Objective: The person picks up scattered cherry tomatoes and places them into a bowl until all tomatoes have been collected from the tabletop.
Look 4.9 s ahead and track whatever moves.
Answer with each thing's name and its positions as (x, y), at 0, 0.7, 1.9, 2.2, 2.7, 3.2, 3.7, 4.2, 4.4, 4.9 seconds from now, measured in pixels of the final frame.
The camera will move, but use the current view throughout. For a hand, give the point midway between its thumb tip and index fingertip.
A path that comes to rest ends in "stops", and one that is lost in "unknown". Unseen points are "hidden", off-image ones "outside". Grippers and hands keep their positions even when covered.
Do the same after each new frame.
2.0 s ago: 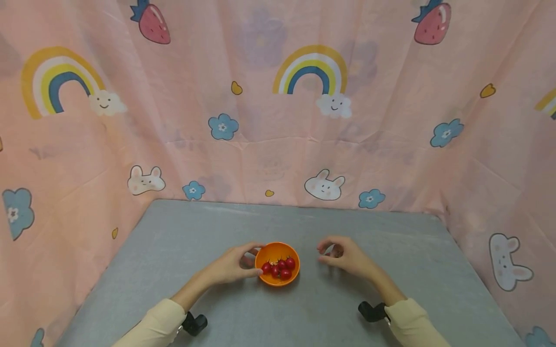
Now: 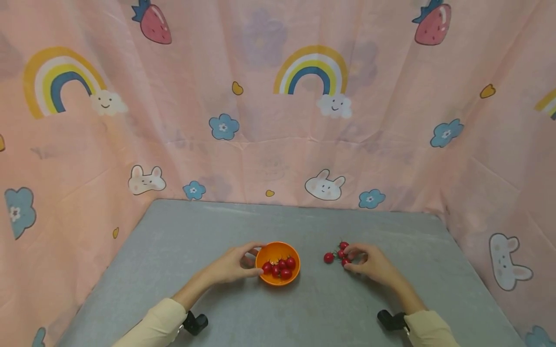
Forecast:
red cherry tomato: (347, 261) (348, 259) (346, 250) (340, 248) (327, 249) (315, 247) (304, 247) (283, 254) stops
right hand: (351, 259) (353, 257) (349, 248) (343, 248) (332, 249) (321, 247) (310, 247) (303, 246) (308, 247) (328, 249)

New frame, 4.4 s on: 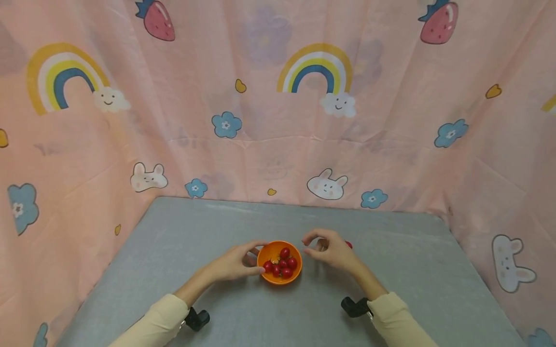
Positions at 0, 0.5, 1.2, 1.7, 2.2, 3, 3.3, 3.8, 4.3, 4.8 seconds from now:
right hand: (310, 247) (330, 248) (352, 249) (348, 256) (339, 256) (335, 256) (335, 258) (335, 256) (334, 255) (328, 252)

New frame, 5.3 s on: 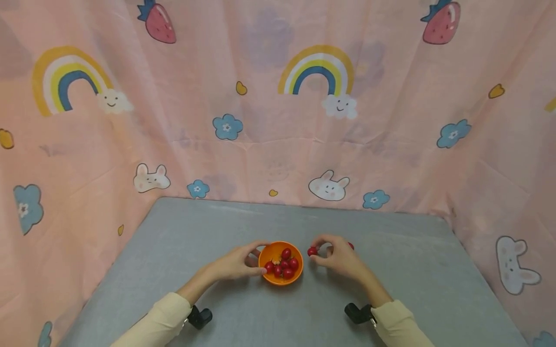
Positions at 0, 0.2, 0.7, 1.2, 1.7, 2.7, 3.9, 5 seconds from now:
red cherry tomato: (313, 252) (308, 251) (298, 252) (282, 263) stops
red cherry tomato: (346, 254) (346, 254) (346, 254) (346, 254) (346, 254) (346, 254) (347, 248) (321, 247)
right hand: (319, 253) (313, 253) (306, 251) (326, 249) (346, 250) (350, 254) (351, 248) (326, 248)

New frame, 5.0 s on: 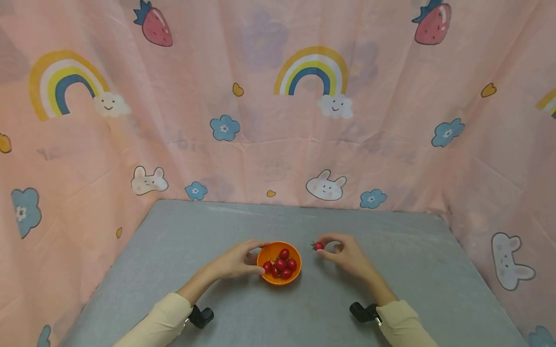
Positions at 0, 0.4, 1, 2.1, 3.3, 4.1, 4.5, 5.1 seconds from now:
red cherry tomato: (319, 247) (310, 246) (298, 249) (290, 255) stops
right hand: (324, 248) (315, 248) (303, 249) (323, 251) (352, 245) stops

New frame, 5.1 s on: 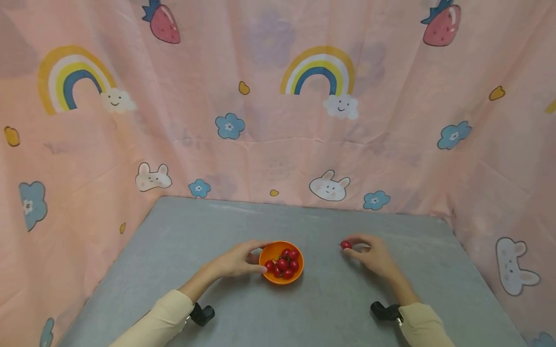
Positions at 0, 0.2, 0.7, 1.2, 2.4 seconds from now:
red cherry tomato: (346, 245) (340, 244) (324, 244) (307, 245) (294, 255)
right hand: (351, 245) (345, 245) (329, 245) (312, 246) (303, 253)

